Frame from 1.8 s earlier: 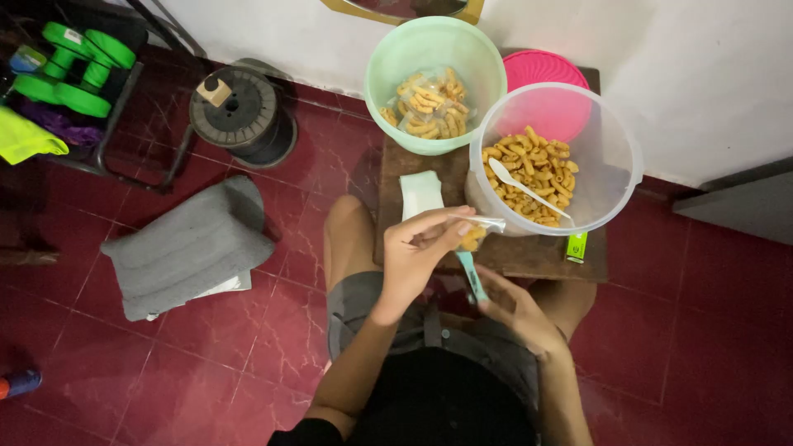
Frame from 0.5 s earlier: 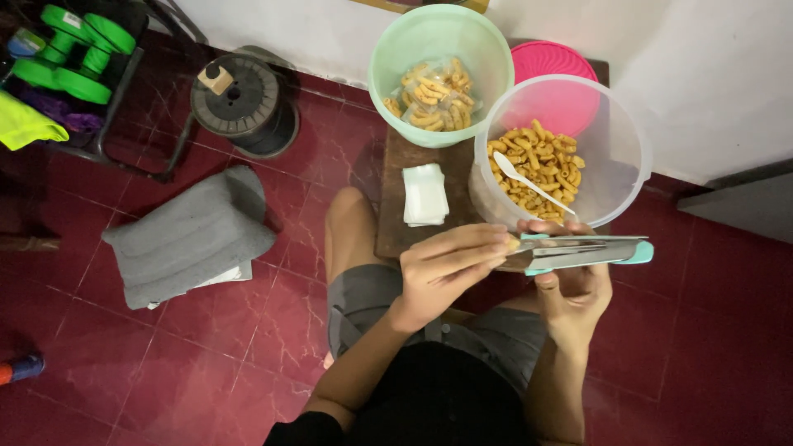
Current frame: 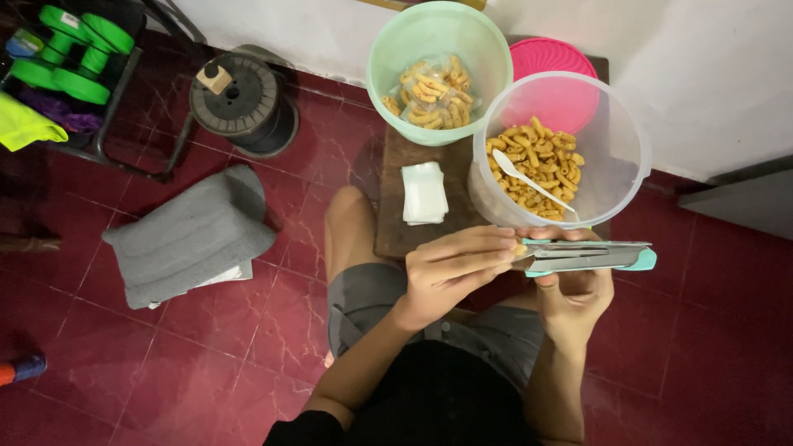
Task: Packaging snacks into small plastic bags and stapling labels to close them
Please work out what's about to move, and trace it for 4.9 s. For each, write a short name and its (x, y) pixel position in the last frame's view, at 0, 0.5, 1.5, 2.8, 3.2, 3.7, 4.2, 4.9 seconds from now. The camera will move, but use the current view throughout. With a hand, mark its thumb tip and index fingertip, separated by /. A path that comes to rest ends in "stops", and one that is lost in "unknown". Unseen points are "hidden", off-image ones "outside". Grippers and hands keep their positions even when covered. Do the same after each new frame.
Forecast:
small plastic bag filled with snacks: (520, 250) (528, 259) (513, 251) (501, 252) (456, 217) (448, 212) (446, 211) (462, 24)
teal stapler: (587, 256) (593, 258) (616, 254) (576, 241) (533, 267) (470, 233) stops
left hand: (519, 262)/(517, 255) (528, 274)/(526, 265) (508, 269)/(506, 236) (511, 262)/(508, 237) (462, 231)/(453, 210) (451, 220)/(439, 195) (448, 220)/(437, 197) (409, 225)/(414, 215)
right hand: (540, 273)/(566, 235) (544, 271)/(572, 248) (569, 274)/(598, 232) (534, 267)/(553, 230) (538, 293)/(526, 264) (477, 242)/(473, 223) (453, 245)/(474, 208) (481, 27)/(490, 12)

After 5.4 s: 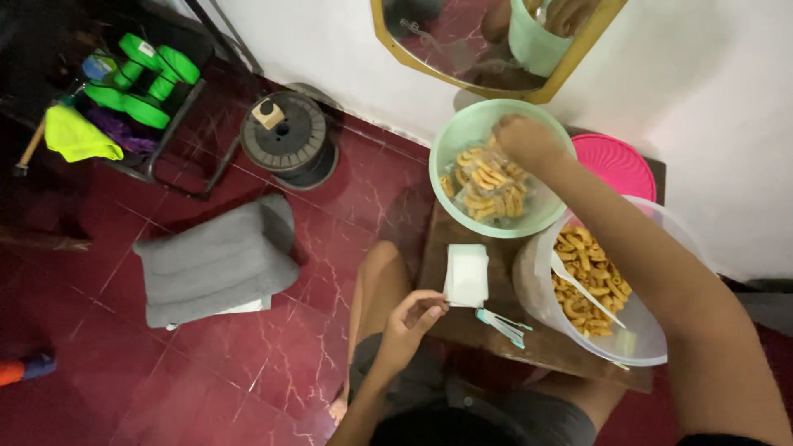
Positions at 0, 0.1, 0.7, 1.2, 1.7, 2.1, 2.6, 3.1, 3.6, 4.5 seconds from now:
small clear plastic bag: hidden hidden hidden hidden hidden (461, 270) (465, 286) (523, 352) (567, 417) (556, 425)
left hand: (437, 309)/(443, 301) (436, 307)/(441, 299) (442, 315)/(448, 307) (456, 323)/(464, 319) (421, 306)/(432, 301) (423, 309)/(434, 306) (430, 311)/(440, 306) (506, 362)/(515, 363) (548, 420)/(550, 413) (541, 429)/(559, 420)
right hand: (511, 137)/(503, 136) (505, 155)/(505, 157) (540, 190)/(536, 183) (517, 380)/(506, 364) (459, 294)/(466, 274) (447, 281)/(457, 263) (462, 303)/(465, 285) (506, 396)/(524, 381) (580, 429)/(610, 419) (573, 433)/(542, 421)

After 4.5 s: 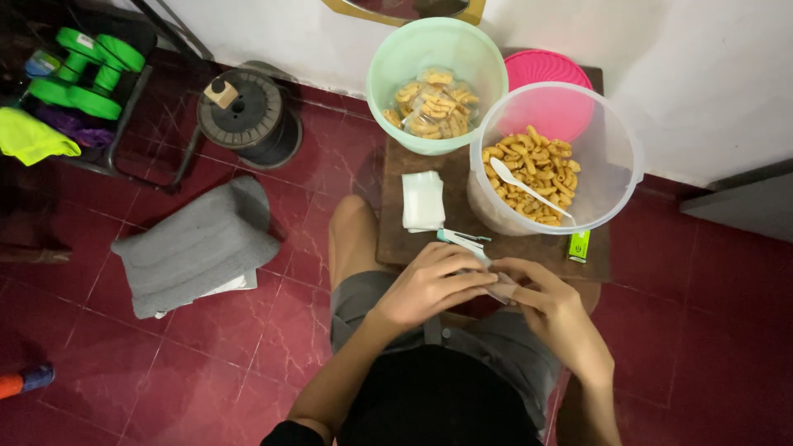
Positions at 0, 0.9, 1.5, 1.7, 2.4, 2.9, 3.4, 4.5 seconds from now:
small clear plastic bag: (499, 286) (486, 270) (475, 272) (479, 271) (475, 280) (485, 271) (461, 248) (442, 238)
white plastic spoon: (522, 186) (522, 186) (522, 186) (522, 186) (522, 186) (522, 186) (522, 186) (535, 165)
left hand: (484, 290)/(496, 275) (459, 254)/(472, 263) (455, 265)/(459, 256) (455, 264)/(462, 257) (461, 274)/(473, 263) (476, 270)/(483, 265) (465, 241)/(478, 240) (444, 237)/(441, 225)
right hand: (519, 295)/(487, 286) (499, 279)/(480, 260) (507, 289)/(462, 279) (485, 282)/(462, 270) (506, 287)/(461, 283) (477, 287)/(472, 266) (576, 185)/(561, 180) (549, 176)/(548, 167)

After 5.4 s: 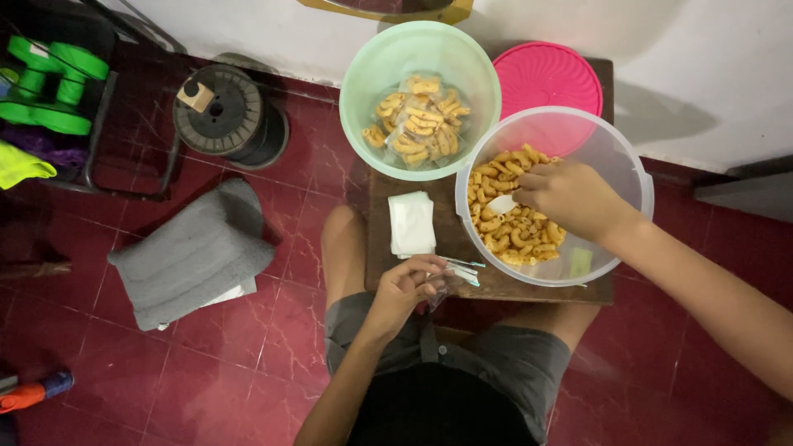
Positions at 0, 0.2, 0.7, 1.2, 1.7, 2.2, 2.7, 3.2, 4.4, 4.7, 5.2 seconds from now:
small clear plastic bag: (435, 285) (435, 288) (436, 290) (440, 290) (456, 298) (474, 298) stops
white plastic spoon: (512, 202) (558, 174) (570, 193) (581, 212) (571, 230) (521, 255) (542, 224) (521, 226) (514, 182) (563, 148) (536, 213)
left hand: (439, 286)/(439, 271) (434, 289)/(436, 277) (439, 291)/(440, 280) (443, 293)/(445, 280) (461, 301)/(466, 283) (474, 307)/(481, 288) (475, 300)/(481, 291) (467, 301)/(477, 285) stops
right hand: (532, 195)/(535, 204) (590, 174)/(583, 183) (589, 177)/(584, 189) (619, 198)/(603, 213) (580, 213)/(588, 213) (533, 250)/(537, 245) (563, 218)/(568, 223) (542, 214)/(554, 224) (542, 197)/(543, 193) (601, 166)/(594, 176) (560, 219)/(557, 223)

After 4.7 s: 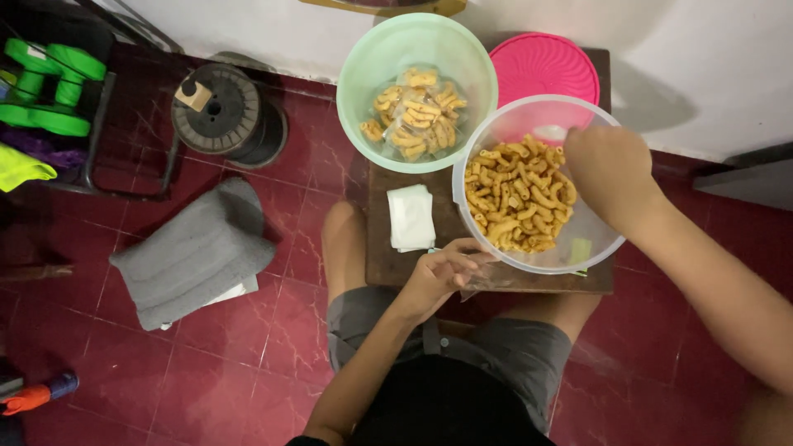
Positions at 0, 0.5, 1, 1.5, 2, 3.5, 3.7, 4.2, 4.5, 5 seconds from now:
small clear plastic bag: (473, 279) (474, 279) (473, 278) (456, 275) (444, 276) (432, 274) (432, 272) (434, 272) (435, 272) (436, 282)
white plastic spoon: (559, 134) (533, 200) (547, 207) (544, 158) (509, 180) (494, 184) (511, 176) (505, 190) (508, 187) (533, 189)
yellow macaroni snack piece: hidden hidden hidden hidden hidden hidden hidden hidden (486, 191) (502, 195)
left hand: (466, 279)/(476, 271) (465, 280)/(478, 268) (466, 280)/(478, 267) (455, 274)/(471, 261) (443, 281)/(456, 257) (426, 270)/(448, 255) (422, 270)/(442, 254) (421, 269)/(442, 254) (422, 267)/(445, 253) (435, 283)/(456, 268)
right hand: (598, 151)/(590, 161) (558, 206)/(555, 210) (564, 203)/(570, 209) (572, 172)/(570, 168) (529, 184)/(523, 172) (510, 177)/(514, 179) (532, 163)/(537, 174) (511, 191)/(510, 189) (515, 186)/(515, 185) (547, 194)/(536, 186)

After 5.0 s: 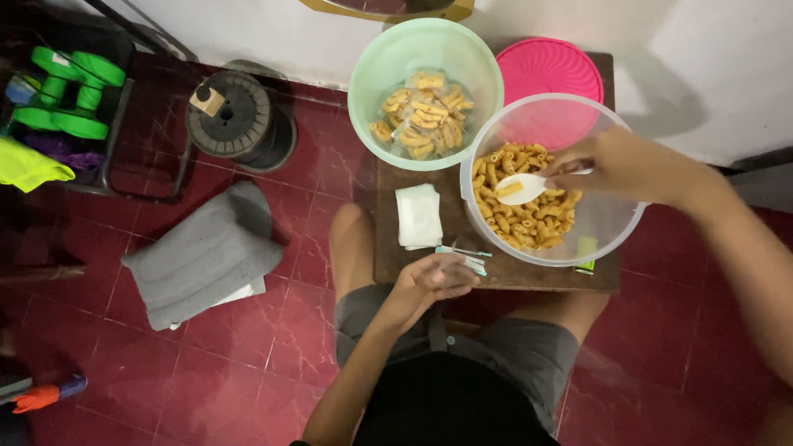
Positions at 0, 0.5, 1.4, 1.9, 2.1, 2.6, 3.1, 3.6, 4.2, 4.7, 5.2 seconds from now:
small clear plastic bag: (445, 274) (465, 281) (497, 314) (496, 319) (498, 314) (479, 308) (469, 292) (452, 274) (449, 262) stops
white plastic spoon: (540, 183) (548, 238) (520, 307) (520, 298) (516, 299) (513, 288) (536, 259) (530, 168) (509, 170) (513, 181) (511, 166)
yellow macaroni snack piece: (509, 190) (511, 249) (491, 321) (490, 325) (496, 321) (476, 312) (465, 298) (446, 279) (445, 267) stops
left hand: (444, 274)/(465, 262) (467, 288)/(481, 266) (477, 317)/(491, 303) (484, 316)/(505, 308) (486, 315)/(503, 296) (459, 289)/(491, 276) (450, 282)/(477, 264) (431, 276)/(450, 241) (430, 264)/(448, 232) stops
right hand: (554, 187)/(543, 181) (568, 242)/(547, 239) (556, 315)/(554, 318) (542, 311)/(543, 295) (525, 312)/(531, 295) (540, 308)/(523, 285) (573, 290)/(545, 257) (537, 168)/(543, 168) (516, 169)/(517, 168) (526, 180)/(522, 179) (521, 168)/(519, 163)

